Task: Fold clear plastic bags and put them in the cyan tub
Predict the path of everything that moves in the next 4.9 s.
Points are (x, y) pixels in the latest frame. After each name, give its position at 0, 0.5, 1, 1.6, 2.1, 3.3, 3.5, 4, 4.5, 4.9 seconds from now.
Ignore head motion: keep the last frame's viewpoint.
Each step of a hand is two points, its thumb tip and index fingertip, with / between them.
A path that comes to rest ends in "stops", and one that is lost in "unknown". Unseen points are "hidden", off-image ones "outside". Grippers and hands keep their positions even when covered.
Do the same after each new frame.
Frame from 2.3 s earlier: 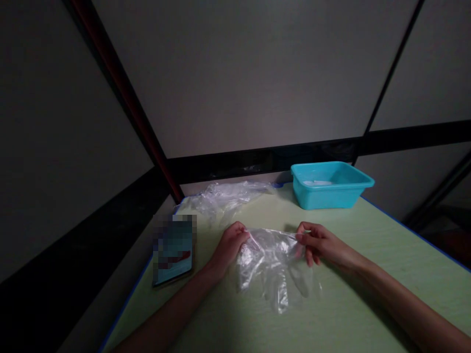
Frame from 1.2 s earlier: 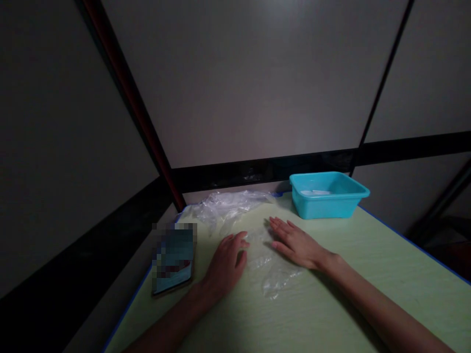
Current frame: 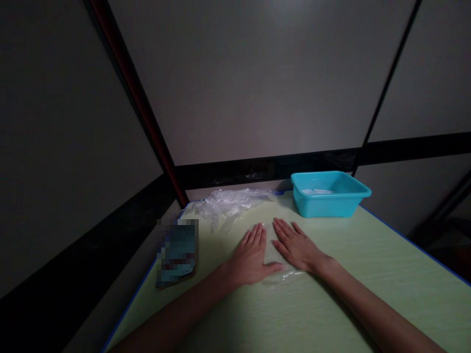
left hand: (283, 268)/(267, 231) (282, 273)/(266, 233) (282, 274)/(266, 232) (283, 274)/(265, 232) (282, 274)/(264, 231) (253, 234)/(254, 236) stops
right hand: (274, 243)/(273, 225) (281, 238)/(282, 220) (266, 250)/(266, 228) (280, 240)/(281, 221) unknown

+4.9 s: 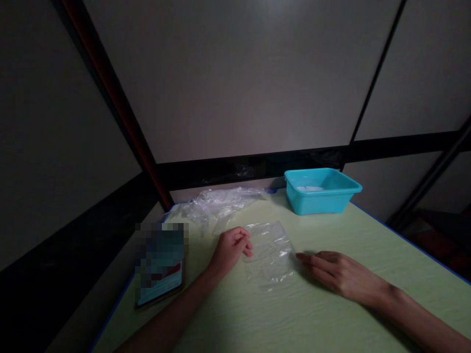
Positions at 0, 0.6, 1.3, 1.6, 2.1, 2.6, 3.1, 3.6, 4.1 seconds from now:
clear plastic bag: (269, 255) (268, 254) (267, 253) (266, 239) (263, 237) (264, 237) (261, 241) (255, 237) (257, 236)
left hand: (249, 238)/(249, 240) (250, 237)/(250, 240) (243, 237)/(244, 239) (242, 237)/(243, 238) (241, 238)/(241, 233) (240, 235)/(238, 227) (243, 236)/(248, 224) (290, 283)/(285, 245) (292, 289)/(287, 248)
right hand: (315, 272)/(309, 274) (303, 261)/(292, 257) (300, 254)/(289, 252) (293, 240)/(292, 245) (286, 233)/(282, 223) (287, 234)/(278, 216) (298, 246)/(289, 245) (294, 253)/(284, 248) (294, 253)/(285, 249)

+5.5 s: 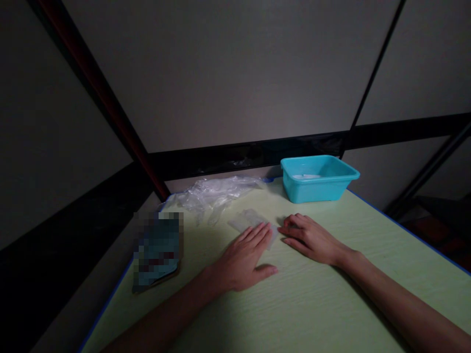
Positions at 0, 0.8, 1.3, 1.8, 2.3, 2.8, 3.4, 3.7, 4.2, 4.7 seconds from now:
clear plastic bag: (254, 225) (253, 224) (253, 224) (252, 223) (254, 223) (254, 224) (253, 223) (260, 230) (259, 228) (263, 237)
left hand: (276, 273)/(274, 233) (276, 273)/(275, 235) (276, 272)/(275, 237) (276, 272)/(276, 236) (276, 271)/(276, 236) (279, 276)/(279, 237) (278, 268)/(280, 236) (256, 242)/(257, 221) (253, 239)/(250, 214) (251, 237)/(258, 215)
right hand: (285, 242)/(278, 234) (288, 259)/(273, 250) (286, 261)/(271, 246) (289, 272)/(271, 252) (293, 243)/(283, 231) (292, 243)/(282, 231) (289, 246)/(278, 232) (290, 245)/(279, 232) (290, 245)/(277, 231) (292, 237)/(283, 236)

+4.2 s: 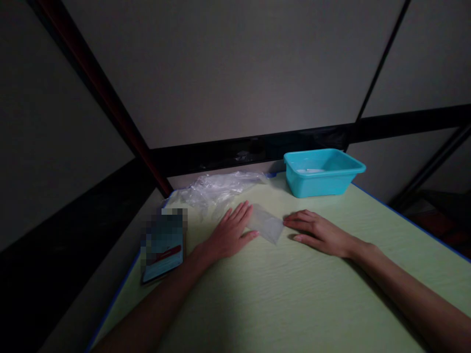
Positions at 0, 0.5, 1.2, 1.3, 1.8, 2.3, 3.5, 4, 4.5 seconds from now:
clear plastic bag: (263, 223) (268, 231) (262, 224) (262, 223) (262, 223) (258, 222) hidden (262, 226) (260, 225)
left hand: (257, 234)/(253, 208) (255, 231)/(262, 209) (284, 274)/(290, 240) (285, 274)/(291, 240) (286, 277)/(292, 242) (289, 279)/(290, 244) stops
right hand: (295, 238)/(282, 225) (297, 231)/(287, 229) (296, 230)/(290, 231) (296, 230)/(290, 231) (295, 230)/(291, 232) (278, 226)/(268, 230) (242, 233)/(228, 225) (238, 225)/(229, 202) (236, 217)/(231, 193)

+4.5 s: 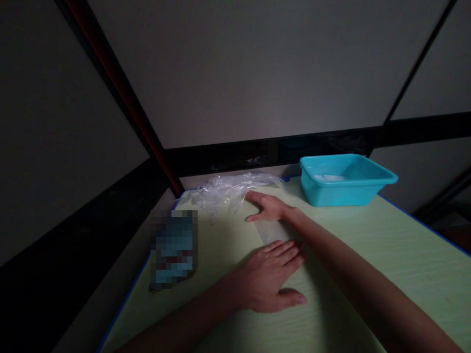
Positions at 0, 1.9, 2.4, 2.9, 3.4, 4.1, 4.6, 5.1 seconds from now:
left hand: (309, 304)/(307, 257) (311, 314)/(319, 269) (313, 323)/(327, 281) (254, 248)/(259, 236) (255, 245)/(262, 227) (262, 257)/(278, 240) (265, 270)/(281, 274) (263, 260)/(276, 260)
right hand: (248, 223)/(243, 197) (282, 222)/(274, 226) (282, 224)/(275, 227) (297, 224)/(291, 221) (302, 249)/(299, 252) (303, 266)/(308, 271) stops

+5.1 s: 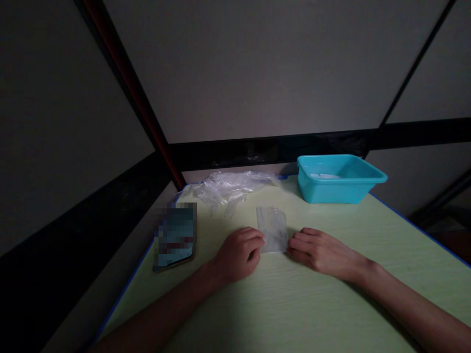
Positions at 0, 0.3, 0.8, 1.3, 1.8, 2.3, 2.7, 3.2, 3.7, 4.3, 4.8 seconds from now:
clear plastic bag: (273, 229) (272, 229) (274, 230) (274, 229) (273, 228) (276, 227) (275, 228) (276, 230) (278, 239) (278, 241) (279, 236)
left hand: (258, 249)/(270, 250) (258, 249)/(269, 250) (265, 254)/(271, 246) (265, 256)/(270, 252) (264, 259)/(268, 253) (265, 254)/(270, 244) (263, 247)/(268, 249) (265, 248)/(270, 248) (268, 260)/(275, 260) (264, 263)/(273, 235) (265, 264)/(270, 226)
right hand: (292, 255)/(297, 259) (293, 249)/(289, 251) (292, 247)/(285, 246) (294, 251)/(284, 248) (294, 253)/(291, 254) (295, 250)/(292, 256) (298, 250)/(296, 257) (296, 261)/(288, 256) (293, 267)/(279, 253) (295, 267)/(280, 253) (288, 241)/(289, 247)

